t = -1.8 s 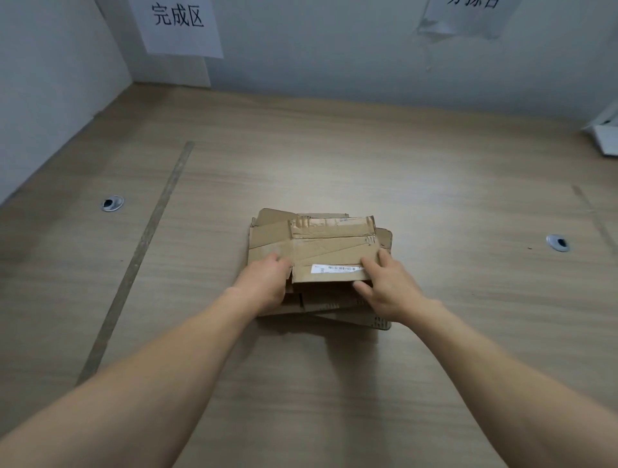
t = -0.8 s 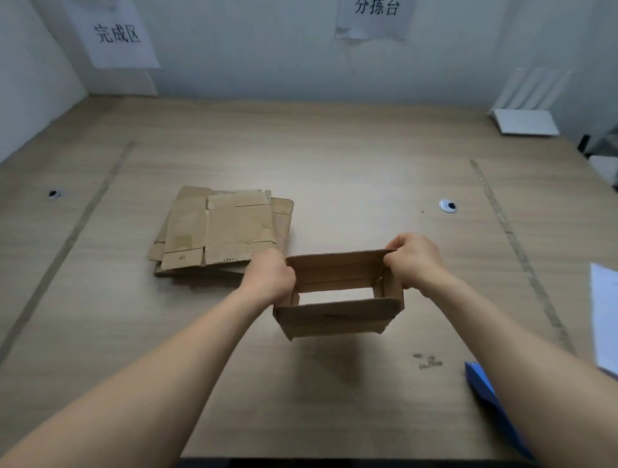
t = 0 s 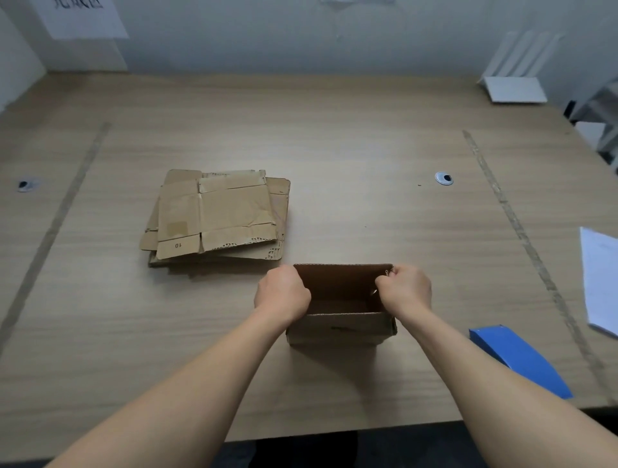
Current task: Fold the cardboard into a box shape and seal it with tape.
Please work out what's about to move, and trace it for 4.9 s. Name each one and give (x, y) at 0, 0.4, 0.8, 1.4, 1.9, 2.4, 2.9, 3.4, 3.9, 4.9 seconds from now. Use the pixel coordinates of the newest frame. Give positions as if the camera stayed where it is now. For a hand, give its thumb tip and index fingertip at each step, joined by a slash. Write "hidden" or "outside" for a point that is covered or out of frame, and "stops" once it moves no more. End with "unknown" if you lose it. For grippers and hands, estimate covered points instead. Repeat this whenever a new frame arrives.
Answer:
small cardboard box with white barcode label: (341, 304) (345, 301) (349, 315) (351, 315) (349, 315) (350, 322) (357, 314) (360, 317) (366, 315) (360, 314)
blue tape dispenser: (521, 360) (521, 360) (521, 360) (521, 360) (521, 360) (521, 360) (521, 360) (521, 360) (528, 369) (549, 342)
left hand: (291, 288)/(292, 285) (300, 276)/(284, 268) (336, 347)/(305, 288) (365, 366)/(337, 309) (331, 337)/(303, 265) (333, 357)/(315, 307) (324, 335)/(331, 288) (326, 338)/(347, 299) (332, 338)/(343, 298) (331, 342)/(343, 298)
right hand: (388, 284)/(392, 288) (386, 280)/(391, 288) (387, 278)/(391, 281) (362, 311)/(355, 301) (369, 317)/(379, 272) (364, 353)/(372, 287) (357, 343)/(376, 284) (419, 316)/(444, 283) (508, 355)/(523, 361) (517, 332)/(530, 340)

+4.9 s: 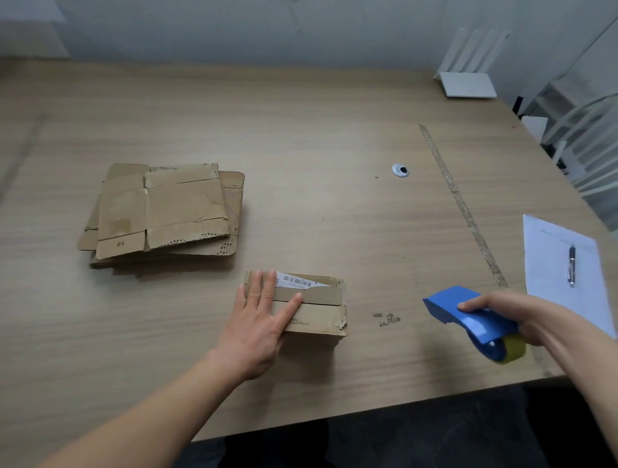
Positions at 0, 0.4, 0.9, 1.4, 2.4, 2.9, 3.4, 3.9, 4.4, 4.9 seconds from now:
small cardboard box with white barcode label: (297, 305) (294, 306) (289, 309) (280, 311) (266, 306) stops
blue tape dispenser: (473, 321) (481, 291) (436, 257) (334, 203) (255, 169) (307, 268) (312, 297) (314, 295) stops
left hand: (282, 335)/(293, 291) (284, 333)/(294, 290) (298, 312)/(299, 293) (281, 276)/(287, 260) (236, 248)/(236, 236) (211, 270)/(204, 262) (209, 291)/(201, 281) (211, 290)/(204, 281) (218, 298)/(211, 288) (228, 310)/(220, 304)
right hand: (457, 315)/(470, 321) (466, 285)/(479, 291) (427, 254)/(438, 257) (337, 207)/(342, 204) (295, 185)/(287, 188) (326, 280)/(316, 272) (327, 323)/(312, 298) (330, 317)/(318, 297) (318, 303)/(316, 296) (314, 303)/(315, 295)

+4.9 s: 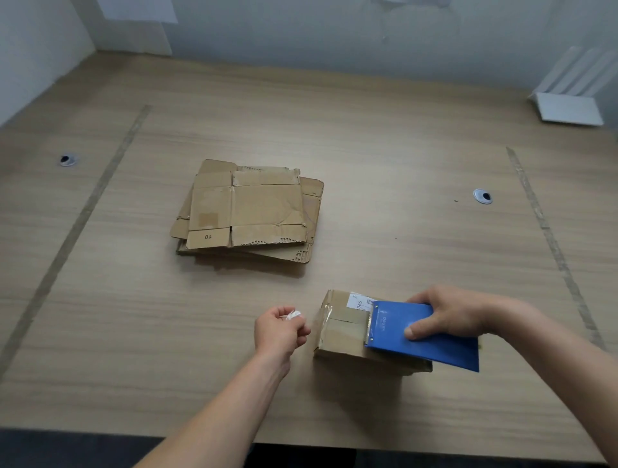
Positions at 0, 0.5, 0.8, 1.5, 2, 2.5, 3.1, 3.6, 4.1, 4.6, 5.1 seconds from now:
small cardboard box with white barcode label: (363, 333) (363, 333) (363, 333) (363, 333) (379, 332) (393, 331) (392, 332) (390, 333) (384, 335) stops
blue tape dispenser: (423, 333) (423, 332) (421, 334) (422, 332) (428, 331) (506, 354) (509, 358) (482, 353) (477, 353) (472, 353) (466, 348)
left hand: (302, 319)/(295, 312) (290, 302)/(282, 292) (295, 322)/(287, 311) (309, 311)/(286, 305) (355, 329)/(356, 310) (355, 328)/(357, 306) (354, 327)/(355, 305) (353, 331)/(354, 308) (346, 337)/(352, 310) (384, 355)/(350, 313) (366, 357)/(395, 318)
right hand: (403, 334)/(400, 324) (402, 332)/(403, 324) (401, 334)/(400, 324) (400, 330)/(399, 321) (409, 330)/(407, 321) (494, 357)/(485, 350) (493, 362)/(487, 354) (458, 354)/(469, 347) (450, 354)/(465, 345) (442, 354)/(459, 343) (448, 326)/(461, 340)

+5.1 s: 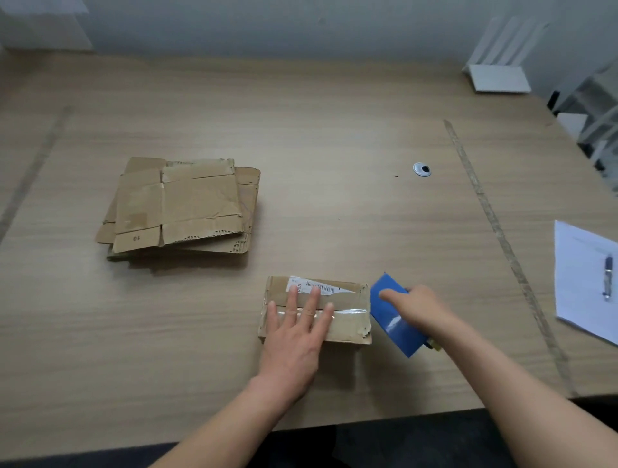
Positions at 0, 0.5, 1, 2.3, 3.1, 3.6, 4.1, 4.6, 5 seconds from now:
small cardboard box with white barcode label: (317, 311) (322, 313) (326, 317) (319, 323) stops
blue tape dispenser: (399, 316) (399, 307) (428, 269) (371, 269) (418, 319) (411, 325) (402, 327) stops
left hand: (303, 338)/(328, 296) (307, 344)/(326, 304) (335, 318)/(315, 307) (326, 257)/(324, 266) (303, 264)/(306, 274) (304, 268)/(304, 282) (305, 273)/(302, 288) stops
right hand: (380, 297)/(396, 309) (363, 306)/(393, 298) (412, 288)/(417, 270) (366, 283)/(356, 265) (411, 335)/(407, 315) (398, 340)/(398, 320) (394, 340)/(392, 324) stops

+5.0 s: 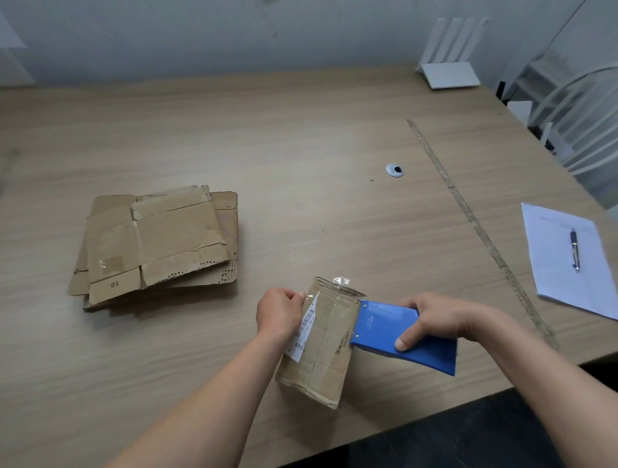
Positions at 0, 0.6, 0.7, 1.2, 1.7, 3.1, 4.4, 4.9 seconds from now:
small cardboard box with white barcode label: (321, 342) (321, 342) (323, 342) (312, 352) (312, 354) (312, 356) (319, 360) (320, 362)
blue tape dispenser: (405, 335) (409, 337) (406, 336) (396, 358) (387, 355) (387, 361) (403, 343) (410, 334)
left hand: (299, 293)/(296, 312) (305, 293)/(290, 295) (300, 294)/(295, 288) (344, 391)/(329, 316) (338, 387)/(336, 321) (333, 389)/(337, 323) (353, 349)/(338, 307) (353, 346)/(331, 280)
right hand: (399, 350)/(391, 332) (403, 353)/(396, 334) (399, 352)/(392, 334) (385, 371)/(388, 354) (375, 368)/(376, 349) (362, 362)/(380, 351) (390, 339)/(401, 334) (397, 330)/(407, 320)

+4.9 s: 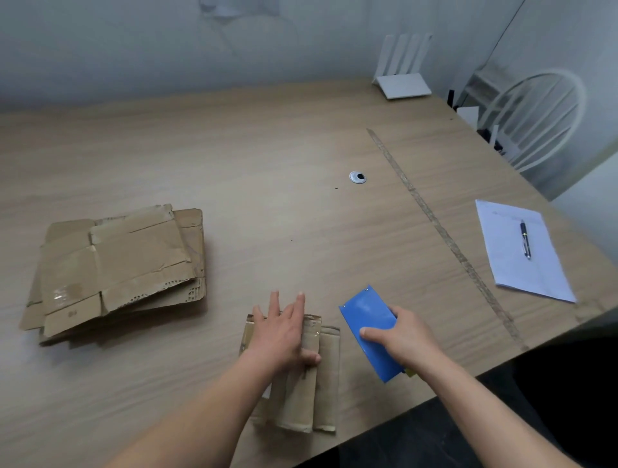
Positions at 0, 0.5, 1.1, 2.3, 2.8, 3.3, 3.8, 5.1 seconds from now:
small cardboard box with white barcode label: (292, 371) (279, 383) (279, 383) (279, 383) (279, 383) (279, 383) (280, 381) (281, 378)
blue tape dispenser: (375, 333) (327, 348) (301, 369) (368, 417) (364, 415) stops
left hand: (323, 352)/(298, 288) (270, 317)/(299, 330) (264, 343)/(266, 352) (240, 398)/(248, 412) (252, 396)/(250, 423) (253, 392)/(241, 431) (301, 446)/(297, 385) (278, 449)/(294, 392)
right hand: (362, 330)/(372, 320) (320, 362)/(316, 338) (297, 388)/(295, 362) (370, 439)/(353, 410) (364, 435)/(350, 411) (363, 434)/(347, 409) (357, 436)/(345, 410) (342, 425)/(358, 403)

